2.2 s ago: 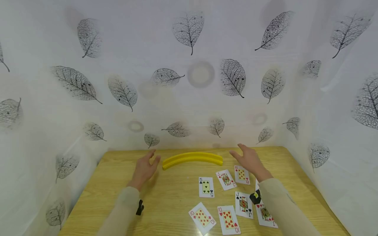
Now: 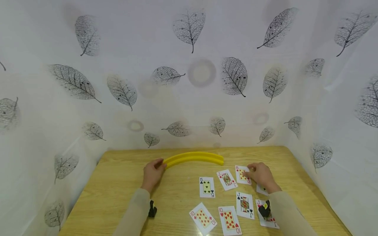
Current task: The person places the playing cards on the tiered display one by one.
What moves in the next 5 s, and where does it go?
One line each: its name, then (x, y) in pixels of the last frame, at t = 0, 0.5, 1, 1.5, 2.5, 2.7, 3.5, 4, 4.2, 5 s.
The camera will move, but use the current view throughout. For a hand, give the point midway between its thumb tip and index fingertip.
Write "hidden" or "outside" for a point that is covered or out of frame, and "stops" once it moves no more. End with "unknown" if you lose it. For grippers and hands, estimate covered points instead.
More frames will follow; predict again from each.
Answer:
red diamonds number card: (243, 174) (243, 174) (243, 174) (245, 172) (234, 158) (230, 157) (213, 154) (202, 152) (197, 151) (182, 150)
right hand: (246, 171) (246, 171) (247, 170) (249, 165) (238, 153) (233, 152) (216, 150) (205, 150) (201, 150) (186, 150)

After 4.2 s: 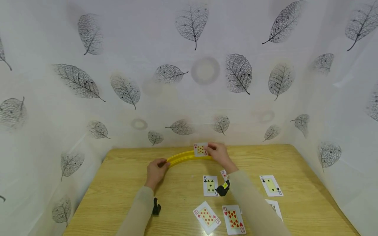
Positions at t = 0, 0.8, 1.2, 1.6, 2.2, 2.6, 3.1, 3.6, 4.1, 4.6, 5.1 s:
red diamonds number card: (201, 149) (186, 149) (181, 149) (175, 150) stops
right hand: (205, 148) (189, 148) (184, 147) (179, 148) (177, 150) (177, 150) (177, 150) (180, 147) (191, 147) (207, 147) (222, 153)

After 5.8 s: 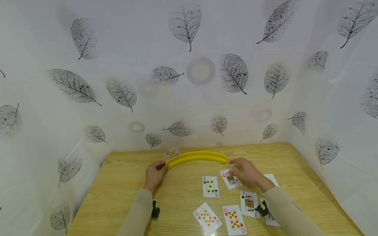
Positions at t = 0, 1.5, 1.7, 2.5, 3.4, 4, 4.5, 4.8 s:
right hand: (229, 167) (230, 175) (230, 176) (230, 176) (230, 176) (230, 174) (231, 170) (232, 170)

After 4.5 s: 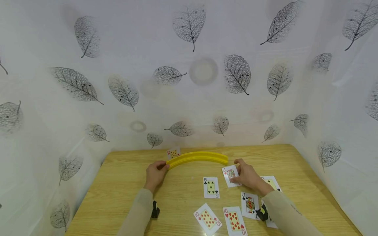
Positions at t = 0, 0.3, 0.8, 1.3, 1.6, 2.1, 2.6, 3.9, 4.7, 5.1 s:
jack of diamonds card: (232, 176) (231, 176) (228, 172) (221, 166) (217, 164) (210, 162) (202, 161) (182, 158) (176, 157) (176, 157)
right hand: (232, 171) (234, 171) (230, 170) (225, 166) (220, 164) (213, 161) (206, 159) (186, 156) (180, 156) (179, 156)

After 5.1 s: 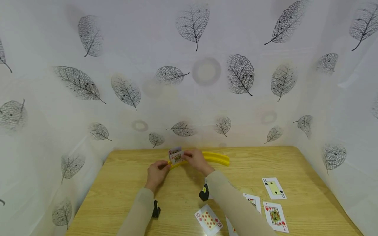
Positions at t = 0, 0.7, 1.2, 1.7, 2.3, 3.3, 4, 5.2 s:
right hand: (181, 156) (180, 158) (181, 158) (181, 158) (181, 158) (198, 157) (212, 170) (217, 188)

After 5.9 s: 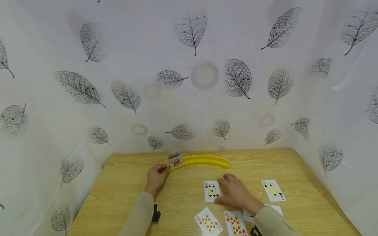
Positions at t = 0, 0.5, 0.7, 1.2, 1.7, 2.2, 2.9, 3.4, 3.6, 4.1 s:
five of spades card: (212, 191) (212, 191) (212, 191) (213, 191) (213, 191) (212, 190) (212, 189) (211, 190) (211, 188) (208, 182)
right hand: (216, 191) (215, 191) (215, 192) (215, 192) (215, 192) (215, 190) (215, 188) (215, 182) (215, 181) (213, 178)

